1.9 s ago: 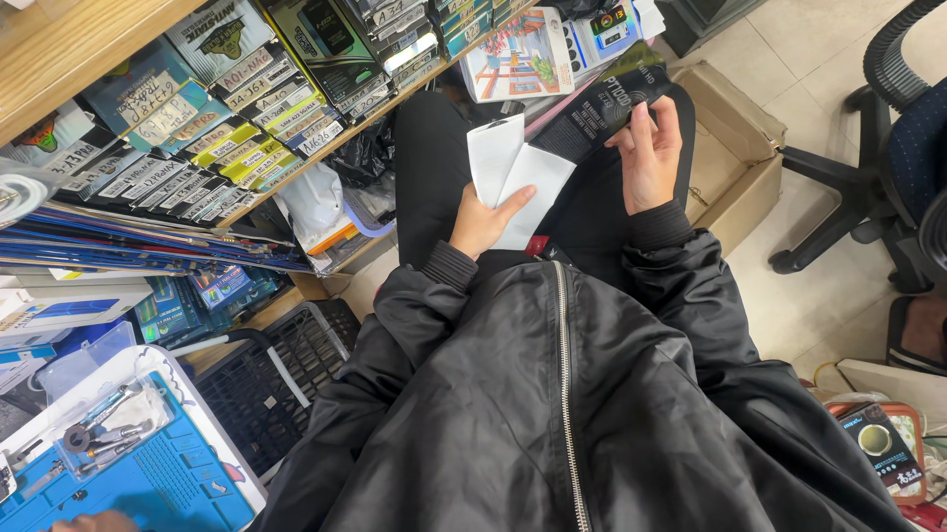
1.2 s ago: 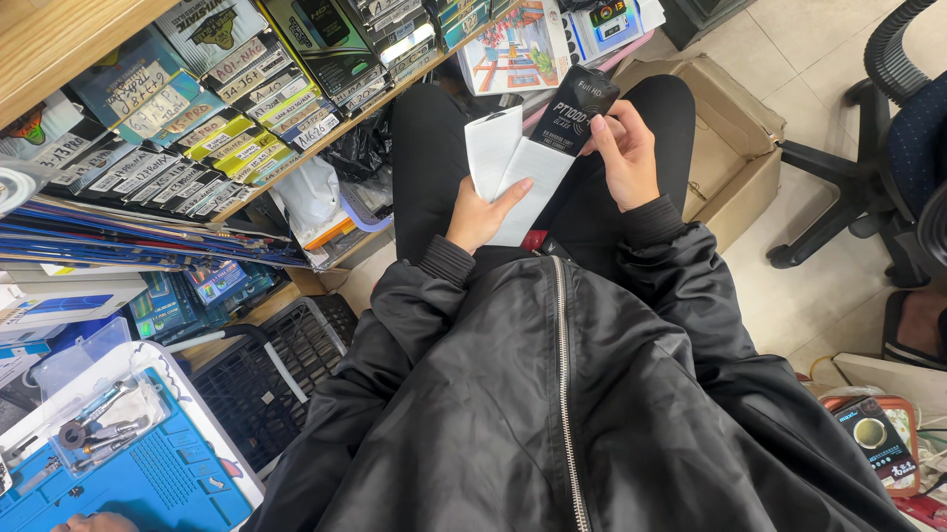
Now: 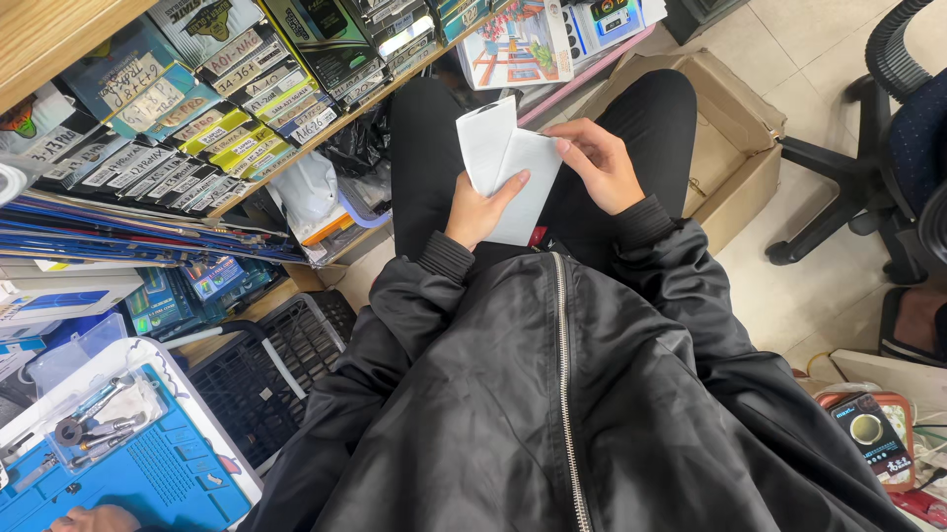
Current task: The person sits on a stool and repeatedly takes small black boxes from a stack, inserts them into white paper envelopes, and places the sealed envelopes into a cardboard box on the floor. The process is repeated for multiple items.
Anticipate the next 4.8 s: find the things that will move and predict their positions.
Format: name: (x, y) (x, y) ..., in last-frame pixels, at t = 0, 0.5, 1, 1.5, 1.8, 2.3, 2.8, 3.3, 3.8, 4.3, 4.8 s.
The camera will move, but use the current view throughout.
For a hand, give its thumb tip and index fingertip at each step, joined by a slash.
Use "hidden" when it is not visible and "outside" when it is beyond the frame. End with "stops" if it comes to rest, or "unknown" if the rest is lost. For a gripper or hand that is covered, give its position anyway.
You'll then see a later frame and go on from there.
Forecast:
white paper envelope: (528, 186) (544, 164) (725, 60) (698, 182) (659, 199) (646, 188) hidden hidden hidden hidden hidden
white paper envelope: (485, 145) (486, 144) (489, 157) (507, 175) (507, 175) (514, 171) (526, 175) (514, 177) (514, 187) stops
black glass screen protector: hidden hidden hidden hidden hidden hidden hidden hidden (548, 144) (557, 137) (609, 105)
left hand: (528, 176)/(515, 155) (529, 172)/(509, 152) (503, 151)/(519, 155) (516, 165)/(518, 168) (518, 167)/(516, 169) (524, 166)/(526, 169) (540, 170)/(542, 171) (527, 165)/(533, 166) (512, 162)/(534, 180) (513, 162)/(539, 183) (496, 154)/(533, 184)
right hand: (557, 137)/(545, 127) (558, 152)/(559, 137) (753, 61)/(756, 42) (700, 187)/(714, 189) (667, 203)/(677, 200) (637, 210)/(660, 201) (741, 84)/(743, 73) (549, 124)/(549, 124) (546, 157)/(550, 143) (558, 137)/(563, 127) (662, 88)/(656, 88)

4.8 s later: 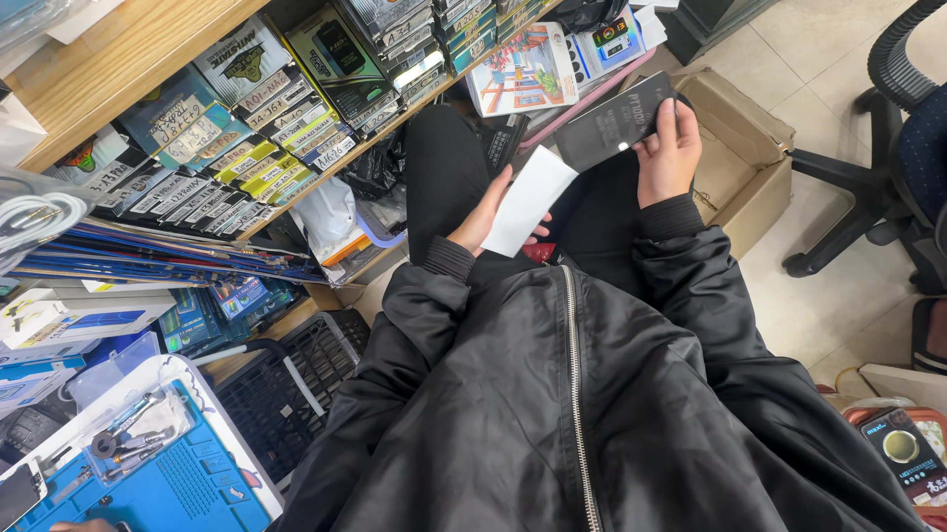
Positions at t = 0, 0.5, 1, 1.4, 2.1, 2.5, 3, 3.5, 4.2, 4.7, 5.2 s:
white paper envelope: (528, 201) (521, 196) (517, 192) (513, 188) (476, 178) (494, 179) (503, 183) (475, 175) (497, 181) (499, 179) (474, 176)
black glass screen protector: (616, 123) (556, 167) (544, 168) (535, 165) (501, 146) (520, 152) (528, 158) (501, 145) (520, 151) (521, 154) (495, 145)
left hand: (509, 171)/(545, 199) (521, 167)/(548, 185) (516, 167)/(557, 175) (510, 165)/(543, 174) (472, 153)/(507, 152) (486, 158)/(521, 161) (495, 162)/(533, 167) (467, 156)/(503, 158) (486, 160)/(526, 164) (487, 159)/(535, 161) (460, 158)/(500, 149)
right hand: (665, 105)/(660, 105) (593, 129)/(590, 131) (575, 138)/(591, 94) (535, 169)/(538, 119) (494, 234)/(476, 201) (528, 191)/(515, 149) (548, 166)/(545, 117) (510, 222)/(489, 185) (535, 173)/(527, 132) (556, 155)/(556, 111) (517, 198)/(498, 171)

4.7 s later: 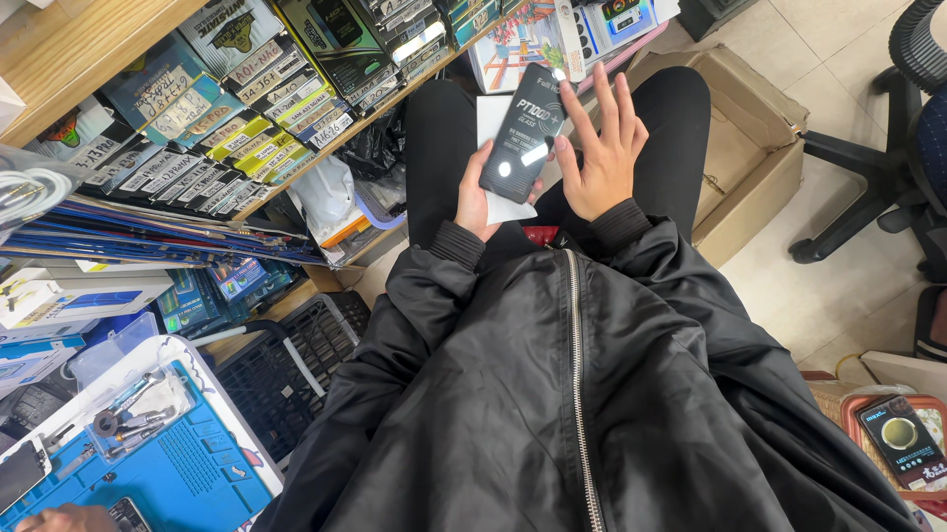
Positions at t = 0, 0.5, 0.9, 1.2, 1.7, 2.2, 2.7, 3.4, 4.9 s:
white paper envelope: (502, 160) (476, 156) (469, 155) (476, 156) (506, 164) (508, 166) (487, 162) (503, 160) (528, 168)
black glass screen protector: (525, 133) (498, 123) (489, 122) (497, 124) (531, 140) (530, 145) (513, 135) (527, 137) (613, 76)
left hand: (489, 139)/(539, 141) (462, 137)/(503, 128) (453, 137)/(491, 132) (461, 135)/(501, 133) (496, 145)/(541, 146) (495, 144)/(533, 153) (454, 132)/(511, 131) (499, 145)/(525, 146) (533, 164)/(535, 161)
right hand: (562, 135)/(563, 87) (520, 180)/(501, 151) (517, 201)/(493, 183) (523, 182)/(504, 145) (569, 130)/(573, 82) (522, 167)/(520, 115) (495, 212)/(479, 166) (576, 124)/(564, 109) (637, 89)/(641, 111)

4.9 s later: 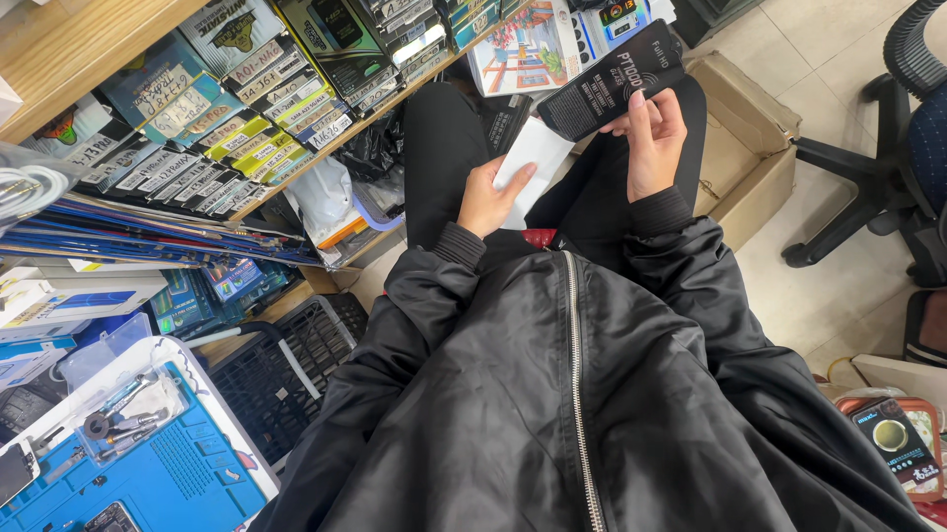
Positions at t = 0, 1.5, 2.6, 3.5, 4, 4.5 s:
white paper envelope: (527, 171) (635, 80) (648, 202) hidden hidden hidden
stack of white envelopes: hidden hidden hidden (652, 198) (659, 189) (736, 142)
left hand: (532, 167)/(534, 164) (632, 71)/(632, 62) (705, 173)/(718, 163) (707, 174)/(719, 166) (707, 175)/(720, 167) (715, 150)/(728, 148)
right hand: (635, 95)/(639, 116) (652, 80)/(649, 78) (644, 212)/(664, 213) (646, 193)/(661, 213) (648, 200)/(672, 194) (728, 140)/(738, 140)

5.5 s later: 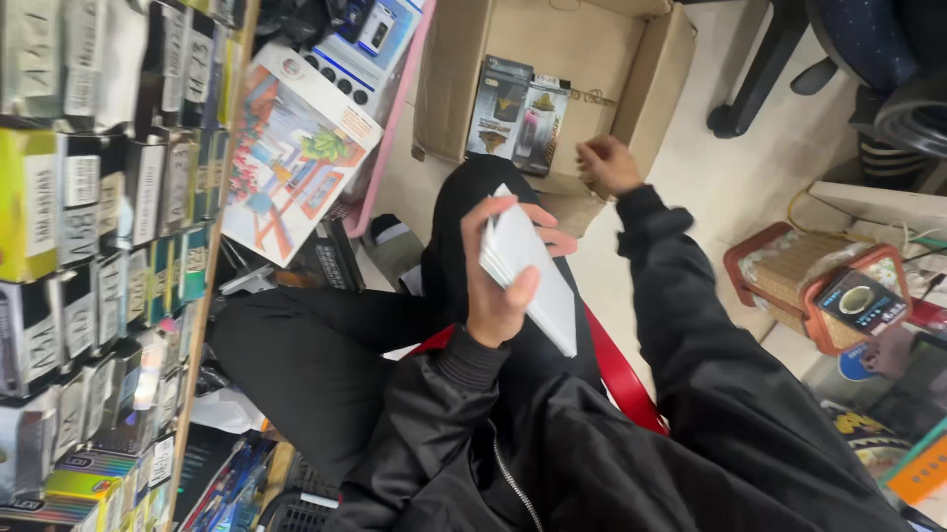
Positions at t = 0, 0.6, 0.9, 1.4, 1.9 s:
stack of white envelopes: (530, 272) (537, 262) (536, 271) (438, 359) (280, 503)
black screen protector box: (542, 127) (550, 127) (568, 136) (609, 355) outside
left hand: (535, 271)/(504, 197) (547, 270)/(527, 202) (539, 265)/(525, 195) (382, 341)/(416, 259) outside/(158, 494)
right hand: (569, 146)/(576, 150) (536, 145)/(562, 136) (587, 143)/(596, 140) (620, 291)/(582, 247) (450, 449)/(426, 440)

